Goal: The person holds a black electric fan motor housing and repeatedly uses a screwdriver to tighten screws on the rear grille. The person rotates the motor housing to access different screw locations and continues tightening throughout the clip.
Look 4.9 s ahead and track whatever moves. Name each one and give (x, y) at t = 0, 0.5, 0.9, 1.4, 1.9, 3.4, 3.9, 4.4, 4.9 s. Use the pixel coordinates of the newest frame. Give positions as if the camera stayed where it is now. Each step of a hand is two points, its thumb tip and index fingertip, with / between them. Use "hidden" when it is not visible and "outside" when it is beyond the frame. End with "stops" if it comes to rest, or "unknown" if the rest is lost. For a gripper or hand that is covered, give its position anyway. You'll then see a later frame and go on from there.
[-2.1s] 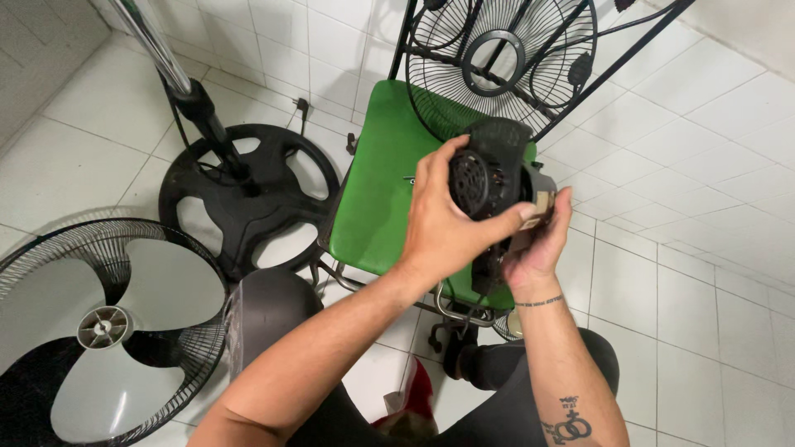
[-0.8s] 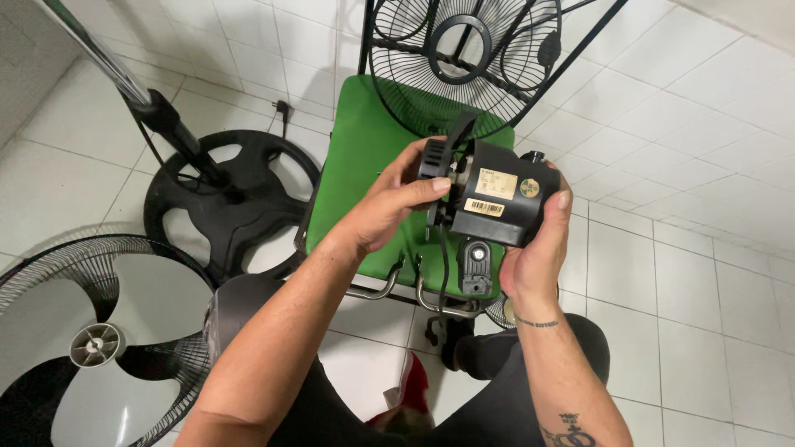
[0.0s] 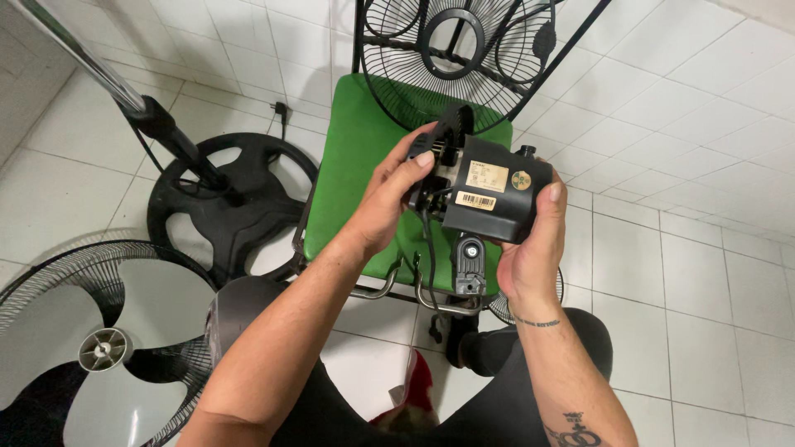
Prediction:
black fan motor housing: (497, 192) (498, 191) (488, 193) (475, 188) (479, 186) (505, 208) (514, 207) (510, 203) (474, 212)
black vented rear motor cover: (435, 161) (441, 162) (434, 167) (424, 167) (430, 159) (493, 190) (470, 188) (472, 175) (476, 185)
left hand: (427, 158)/(440, 127) (444, 173)/(440, 128) (445, 162)/(432, 142) (445, 148)/(422, 143) (451, 158)/(433, 124) (520, 242)/(464, 144) (500, 227)/(456, 146) (487, 205)/(462, 139) (479, 210)/(431, 136)
right hand: (562, 189)/(532, 164) (563, 186)/(514, 172) (543, 173)/(491, 173) (523, 170)/(484, 170) (512, 182)/(498, 167) (565, 189)/(511, 158) (559, 194)/(509, 167) (553, 187)/(511, 170) (508, 190)/(482, 178)

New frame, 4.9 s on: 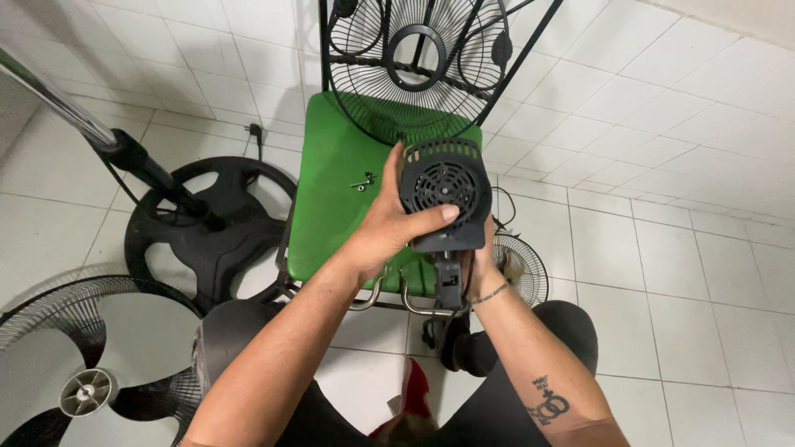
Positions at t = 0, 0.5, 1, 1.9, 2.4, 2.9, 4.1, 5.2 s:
black fan motor housing: (447, 217) (451, 215) (454, 220) (437, 239) (432, 230) (423, 221) (424, 222) (425, 234)
black vented rear motor cover: (445, 191) (452, 205) (455, 211) (438, 231) (435, 226) (424, 212) (428, 215) (430, 224)
small screw: hidden hidden hidden hidden hidden hidden (413, 127) (437, 207)
left hand: (448, 214)/(399, 148) (456, 233)/(417, 163) (457, 233)/(422, 171) (441, 243)/(445, 197) (437, 244)/(439, 194) (438, 236)/(419, 183) (438, 245)/(429, 190) (442, 251)/(431, 192)
right hand: (478, 194)/(453, 184) (514, 193)/(463, 186) (499, 193)/(465, 191) (472, 213)/(450, 218) (468, 210)/(443, 211) (446, 191)/(436, 196) (415, 129)/(419, 126) (446, 211)/(439, 204)

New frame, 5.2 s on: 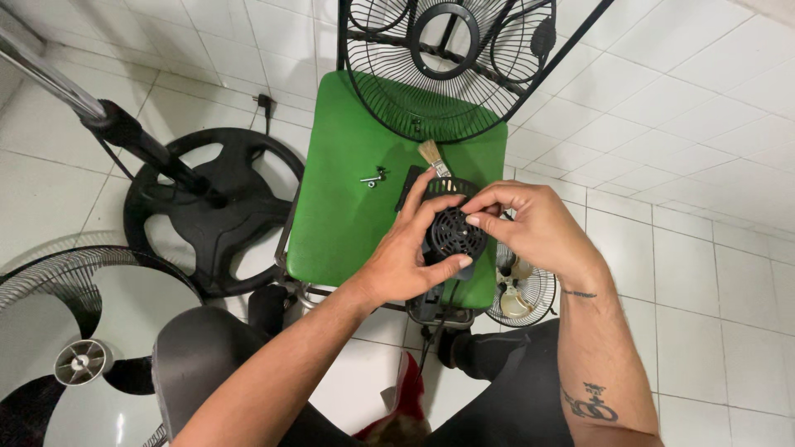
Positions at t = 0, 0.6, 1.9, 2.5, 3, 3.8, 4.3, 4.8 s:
small screw: (463, 215) (462, 217) (454, 219) (457, 211) (458, 208) (454, 191) hidden hidden
left hand: (464, 264)/(458, 199) (467, 265)/(452, 196) (467, 266)/(441, 202) (471, 263)/(442, 200) (472, 261)/(441, 199) (467, 251)/(435, 189) (464, 251)/(432, 191) (460, 253)/(432, 194)
right hand: (472, 221)/(465, 212) (466, 222)/(465, 218) (461, 223)/(459, 223) (464, 216)/(463, 214) (463, 215)/(470, 211) (461, 195)/(460, 194) (475, 129)/(477, 125) (466, 190)/(457, 172)

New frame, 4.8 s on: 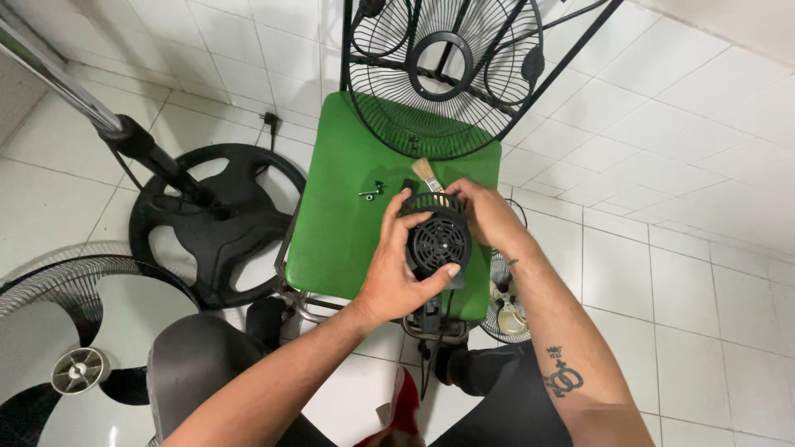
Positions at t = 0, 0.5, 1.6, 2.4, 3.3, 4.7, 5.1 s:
black-handled screwdriver: (407, 187) (420, 187) (509, 177) (477, 218) (480, 218) (485, 214) (487, 211)
left hand: (451, 271)/(425, 214) (447, 275)/(422, 220) (454, 267)/(430, 209) (461, 263)/(444, 215) stops
right hand: (460, 210)/(451, 193) (431, 217)/(411, 189) (525, 156)/(535, 138) (512, 210)/(531, 190) (513, 206)/(533, 184) (517, 197)/(537, 175) (524, 190)/(544, 169)

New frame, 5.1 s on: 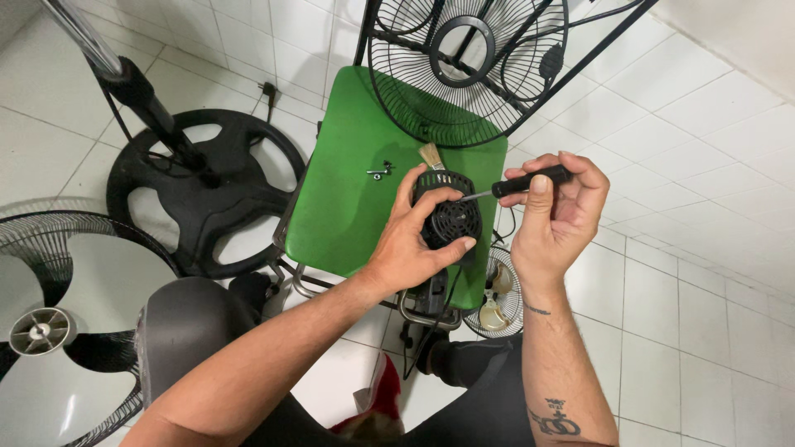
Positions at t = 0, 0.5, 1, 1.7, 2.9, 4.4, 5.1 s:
black-handled screwdriver: (512, 186) (500, 183) (491, 179) (493, 184) (492, 182) stops
right hand: (539, 175)/(561, 156) (515, 182)/(536, 153) (501, 176)/(516, 146) (489, 171)/(508, 137) (479, 165)/(504, 121) (482, 175)/(492, 126) (495, 186)/(498, 132)

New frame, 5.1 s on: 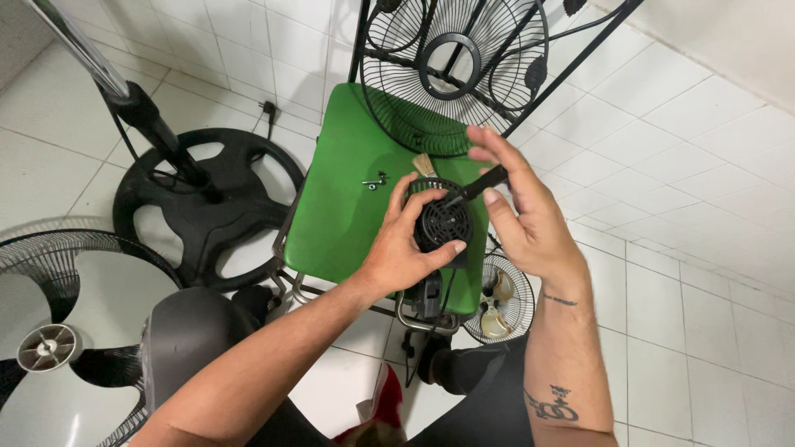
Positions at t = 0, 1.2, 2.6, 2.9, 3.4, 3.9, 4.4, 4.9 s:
black-handled screwdriver: (478, 185) (483, 188) (462, 190) (464, 199) (535, 121) (440, 140) (471, 179) (514, 233)
small screw: hidden hidden hidden hidden hidden (418, 144) (418, 147) (474, 224)
left hand: (459, 249)/(442, 192) (460, 254)/(443, 193) (450, 260)/(436, 188) (448, 263)/(437, 191) (440, 237)/(429, 172) (332, 129)/(339, 121) (358, 143)/(363, 135) (434, 247)/(444, 196)
right hand: (484, 192)/(485, 140) (478, 189)/(482, 146) (520, 119)/(499, 174) (529, 129)/(495, 176) (511, 99)/(515, 123) (421, 146)/(425, 141) (419, 146)/(422, 141) (481, 230)/(479, 232)

